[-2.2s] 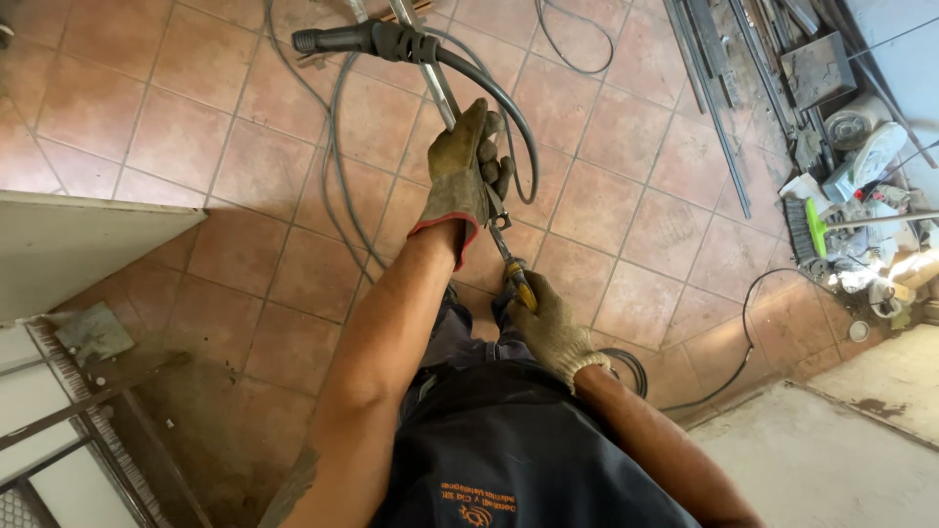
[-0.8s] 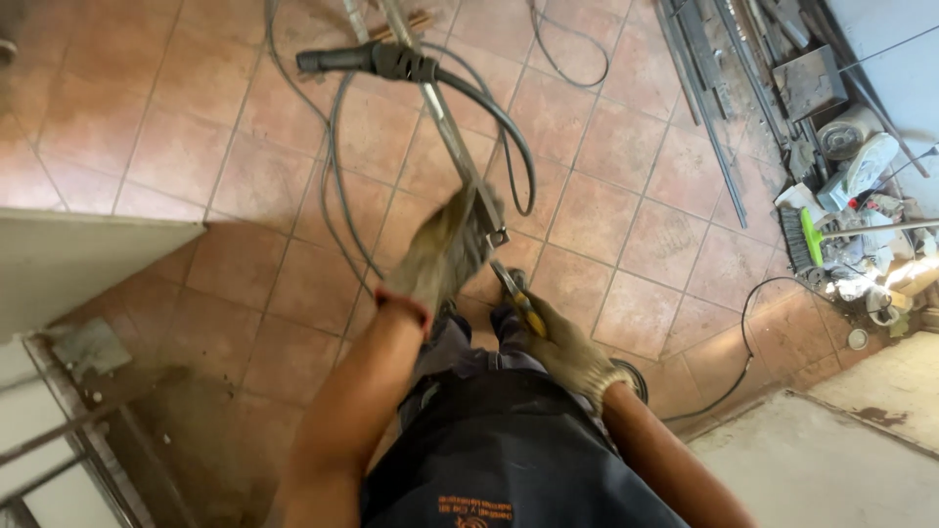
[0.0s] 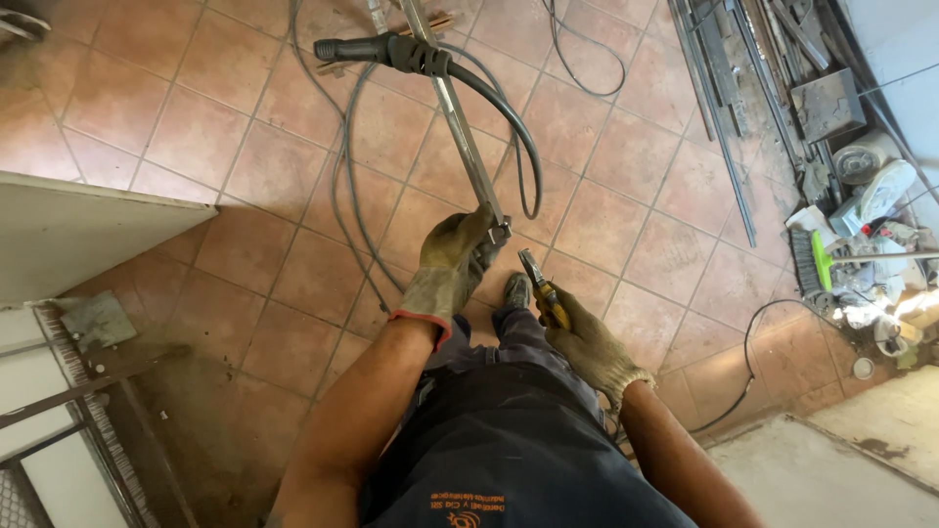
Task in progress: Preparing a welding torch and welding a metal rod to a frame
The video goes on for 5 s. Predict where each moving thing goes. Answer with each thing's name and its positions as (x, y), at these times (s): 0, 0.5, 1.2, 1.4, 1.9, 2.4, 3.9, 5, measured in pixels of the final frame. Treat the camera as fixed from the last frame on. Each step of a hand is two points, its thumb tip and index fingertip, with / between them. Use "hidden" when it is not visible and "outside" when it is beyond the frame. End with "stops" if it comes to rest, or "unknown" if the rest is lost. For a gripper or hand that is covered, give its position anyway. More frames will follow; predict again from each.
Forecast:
yellow-handled pliers: (544, 290) (583, 269) (598, 260) (591, 265) (592, 263) (589, 229) (538, 245) (536, 277)
left hand: (485, 203)/(500, 216) (481, 200)/(512, 202) (493, 197)/(502, 219) (492, 196)/(495, 213) (515, 201)/(512, 220) (455, 240)/(464, 237) (475, 210)/(465, 199) (493, 190)/(512, 185)
right hand: (541, 333)/(543, 285) (590, 308)/(582, 265) (617, 305)/(598, 259) (614, 307)/(593, 263) (620, 305)/(596, 260) (604, 271)/(586, 221) (586, 230)/(556, 247) (536, 325)/(540, 278)

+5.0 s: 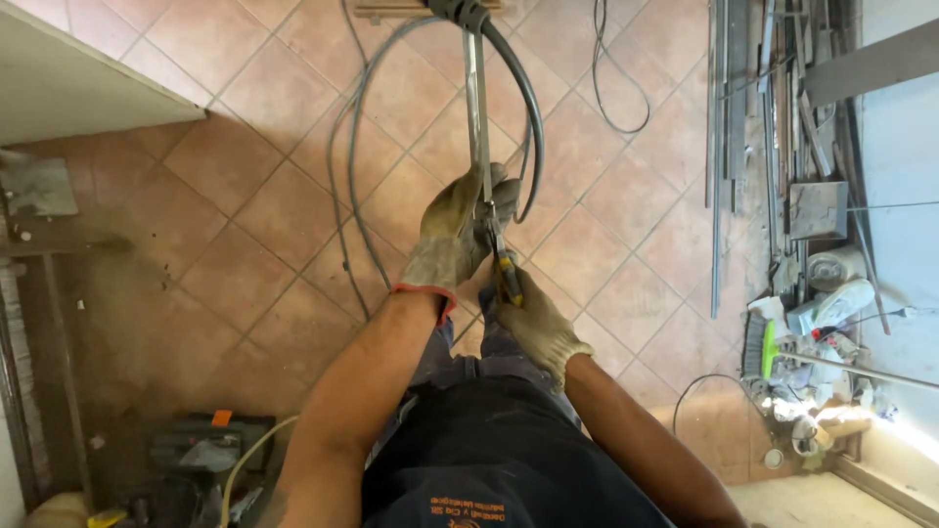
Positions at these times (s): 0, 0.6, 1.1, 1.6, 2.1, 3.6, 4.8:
yellow-handled pliers: (503, 264) (502, 251) (508, 258) (502, 263) (542, 258) (496, 256) (495, 247)
small square metal piece with a hole: (483, 213) (480, 217) (478, 222) (486, 218) (546, 215) (497, 211) (491, 202)
left hand: (487, 165)/(508, 168) (521, 176)/(523, 186) (504, 162)/(510, 178) (521, 278)/(520, 264) (583, 284)/(544, 261) (511, 269)/(490, 256) (505, 260)/(491, 255)
right hand: (488, 309)/(507, 267) (482, 278)/(500, 265) (497, 299)/(522, 275) (498, 304)/(515, 260) (589, 207)/(573, 187) (526, 146)/(483, 189) (530, 139)/(478, 193)

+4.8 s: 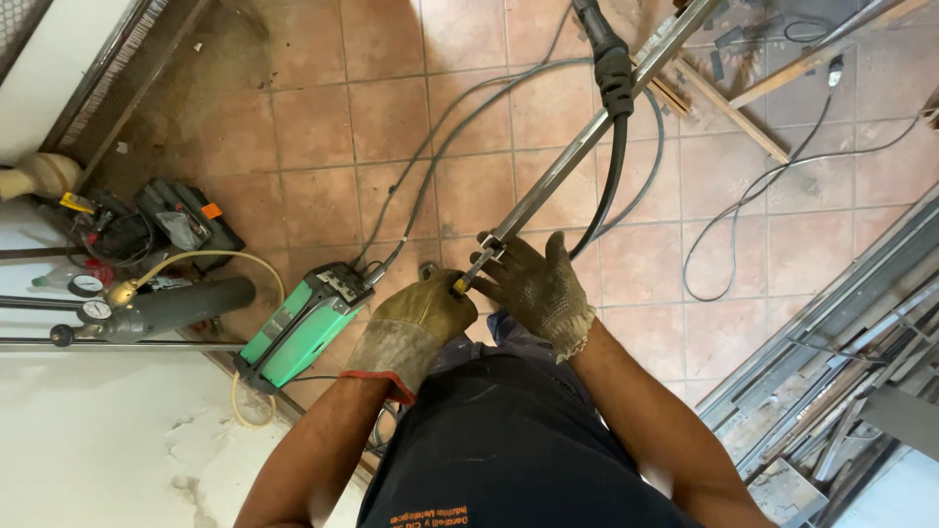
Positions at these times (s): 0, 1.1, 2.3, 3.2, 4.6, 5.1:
black welding torch: (612, 67) (612, 67) (612, 67) (612, 67) (597, 48) (746, 148)
left hand: (461, 297)/(458, 283) (461, 298)/(456, 283) (459, 293)/(458, 281) (458, 299)/(455, 284) (458, 286)/(455, 294) (476, 263)/(455, 289)
right hand: (560, 230)/(491, 231) (561, 230)/(490, 229) (568, 237)/(495, 233) (569, 239)/(495, 236) (579, 61)/outside (702, 171)/(740, 68)

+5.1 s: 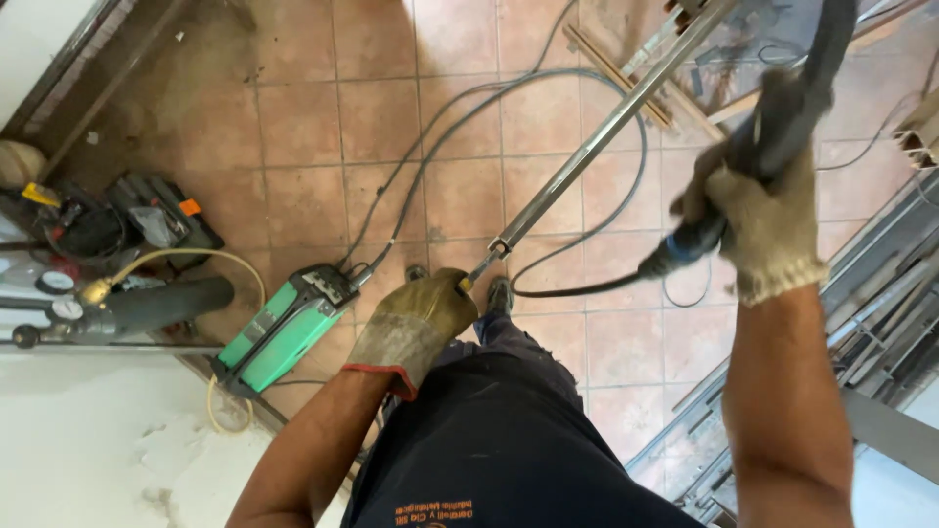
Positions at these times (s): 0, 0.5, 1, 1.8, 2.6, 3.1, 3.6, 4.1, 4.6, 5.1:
black welding torch: (748, 169) (554, 350) (546, 344) (531, 346) (527, 346) (527, 345) (526, 348) (528, 347) (541, 359) (542, 351)
left hand: (492, 270)/(466, 296) (487, 291)/(466, 298) (486, 285)/(465, 300) (473, 289)/(461, 297) (463, 291)/(460, 299) (464, 286)/(459, 298) (469, 293)/(460, 302) (469, 291)/(467, 301) (481, 286)/(462, 302) (484, 281)/(462, 303)
right hand: (717, 188)/(752, 96) (545, 361)/(560, 329) (535, 358)/(553, 333) (518, 361)/(543, 342) (511, 361)/(537, 347) (510, 360)/(539, 344) (510, 361)/(534, 343) (514, 364)/(536, 333) (532, 377)/(551, 354) (529, 365)/(552, 344)

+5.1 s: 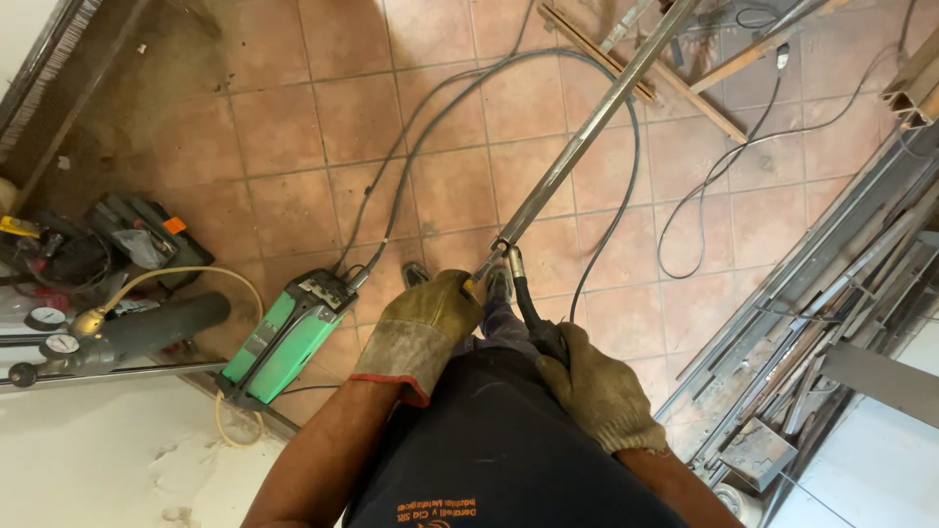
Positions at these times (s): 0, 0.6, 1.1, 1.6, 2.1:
black welding torch: (550, 342) (550, 341) (552, 340) (573, 342) (585, 347)
right hand: (539, 358)/(559, 333) (534, 353)/(554, 333) (545, 359)/(558, 339) (570, 358)/(577, 327) (581, 360)/(588, 332)

